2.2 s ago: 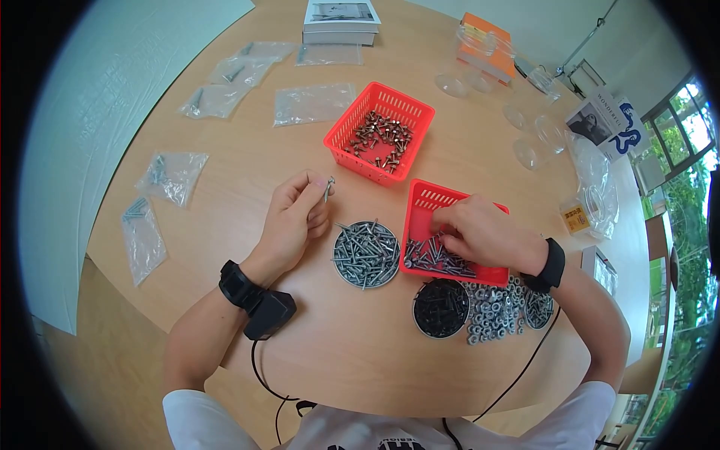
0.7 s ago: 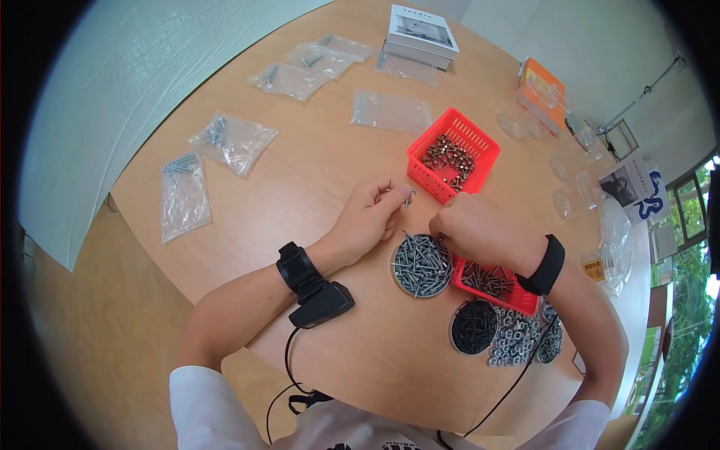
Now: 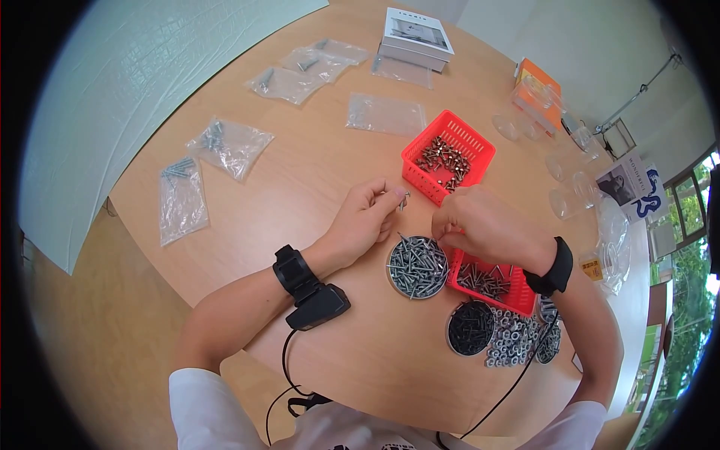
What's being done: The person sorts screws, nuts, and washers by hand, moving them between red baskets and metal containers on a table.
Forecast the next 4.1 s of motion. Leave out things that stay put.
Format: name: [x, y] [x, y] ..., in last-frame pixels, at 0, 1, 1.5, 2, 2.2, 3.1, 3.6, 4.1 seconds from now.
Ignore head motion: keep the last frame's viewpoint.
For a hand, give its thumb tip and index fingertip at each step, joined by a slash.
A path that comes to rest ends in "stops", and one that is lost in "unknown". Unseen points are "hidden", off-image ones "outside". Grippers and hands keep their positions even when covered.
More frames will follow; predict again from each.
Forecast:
right hand: [446, 240]/[444, 235] [443, 237]/[436, 234] [489, 268]/[486, 261] [482, 267]/[474, 260] [481, 264]/[477, 260] [448, 245]/[452, 248] [490, 256]/[489, 246] [474, 271]/[475, 266]

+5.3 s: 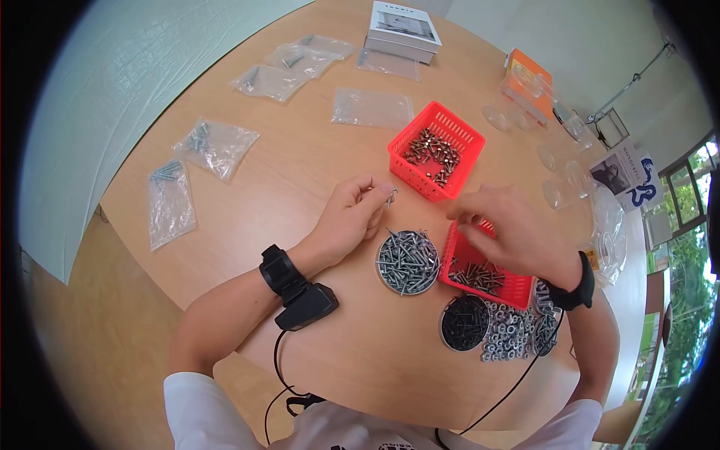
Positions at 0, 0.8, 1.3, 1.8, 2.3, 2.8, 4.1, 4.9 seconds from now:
right hand: [466, 233]/[458, 221] [463, 264]/[458, 251] [465, 262]/[461, 251] [470, 251]/[470, 246] [461, 257]/[467, 246] [463, 271]/[465, 260] [430, 239]/[433, 231] [426, 225]/[426, 220]

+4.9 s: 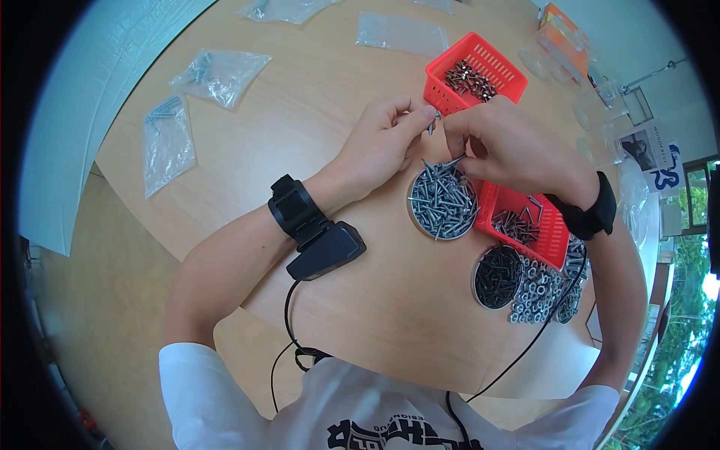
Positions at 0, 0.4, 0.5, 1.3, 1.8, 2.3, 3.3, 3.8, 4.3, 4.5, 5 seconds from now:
silver screw: [452, 163] [438, 167] [442, 163] hidden hidden hidden hidden hidden hidden hidden hidden
silver screw: hidden hidden hidden hidden hidden hidden [548, 198] [454, 165] [436, 168] [437, 168] [448, 165]
right hand: [470, 159]/[471, 154] [454, 166]/[451, 159] [459, 164]/[456, 157] [523, 159]/[515, 149] [543, 213]/[543, 208] [537, 213]/[536, 207] [552, 206]/[552, 196] [474, 162]/[467, 160] [462, 173]/[454, 169] [462, 174]/[453, 169] [462, 167]/[461, 155]

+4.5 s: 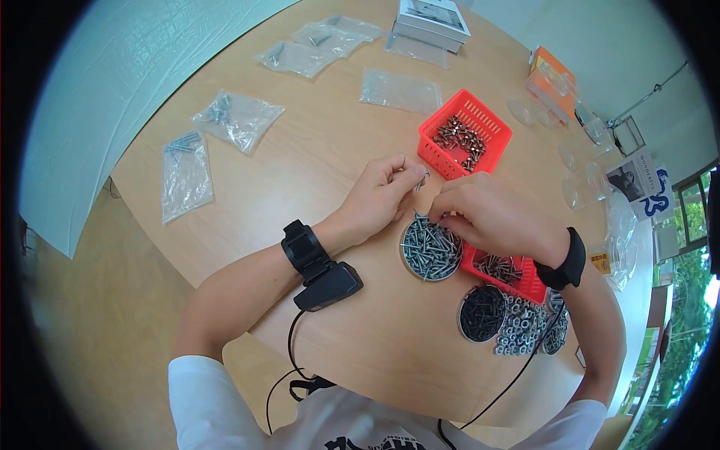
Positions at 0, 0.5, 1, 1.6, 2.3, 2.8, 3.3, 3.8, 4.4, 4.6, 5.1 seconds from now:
silver screw: hidden hidden hidden hidden hidden hidden hidden [523, 244] [446, 220] [441, 220] [440, 221]
right hand: [447, 223]/[439, 219] [446, 217]/[446, 207] [441, 220]/[439, 216] [489, 216]/[487, 208] [527, 256]/[528, 255] [516, 259]/[517, 253] [515, 265]/[517, 256] [530, 256]/[537, 245] [458, 229]/[460, 216] [453, 228]/[453, 214] [454, 228]/[453, 216]

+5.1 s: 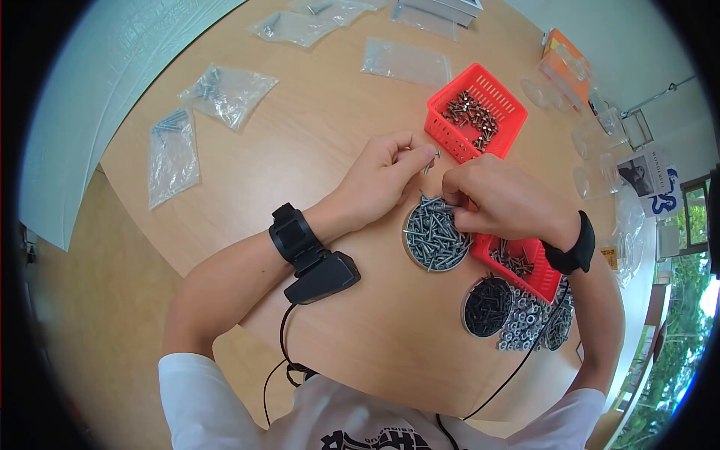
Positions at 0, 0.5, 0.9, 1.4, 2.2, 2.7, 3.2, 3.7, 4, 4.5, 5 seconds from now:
right hand: [463, 215]/[463, 202] [463, 213]/[458, 199] [466, 211]/[457, 205] [467, 208]/[461, 200] [506, 239]/[499, 235] [514, 246]/[508, 242] [517, 250]/[514, 246] [514, 250]/[509, 249] [514, 248]/[511, 247] [518, 257]/[512, 253] [540, 256]/[539, 245]

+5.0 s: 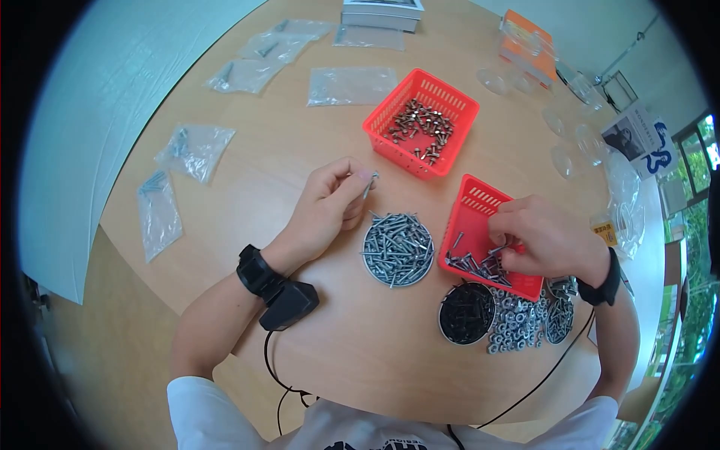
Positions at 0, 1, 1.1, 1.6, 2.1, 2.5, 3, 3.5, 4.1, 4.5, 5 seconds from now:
small bunch of silver hex-head screws: [370, 183] [372, 186] [372, 185] [372, 186] [370, 186] [367, 182] [366, 182] [376, 177] [509, 325] [507, 332] [508, 315]
silver screw: [496, 249] hidden hidden hidden [508, 236] hidden hidden hidden hidden hidden hidden
silver hex-head screw: hidden hidden hidden hidden hidden hidden hidden [525, 257] [540, 328] [550, 329] [538, 322]
left hand: [366, 170]/[367, 188] [371, 174]/[370, 190] [372, 173]/[369, 190] [372, 173]/[369, 191] [367, 172]/[368, 189] [364, 167]/[365, 187] [363, 167]/[366, 185] [368, 166]/[374, 180] [505, 314]/[504, 328] [516, 308]/[515, 327] [526, 262]/[533, 299]
right hand: [509, 254]/[506, 242] [402, 255]/[405, 248] [400, 255]/[401, 248] [397, 258]/[399, 251] [528, 235]/[525, 228] [519, 246]/[517, 242] [511, 244]/[513, 239] [531, 264]/[534, 255] [549, 329]/[548, 322] [562, 332]/[558, 321] [558, 313]/[554, 304]

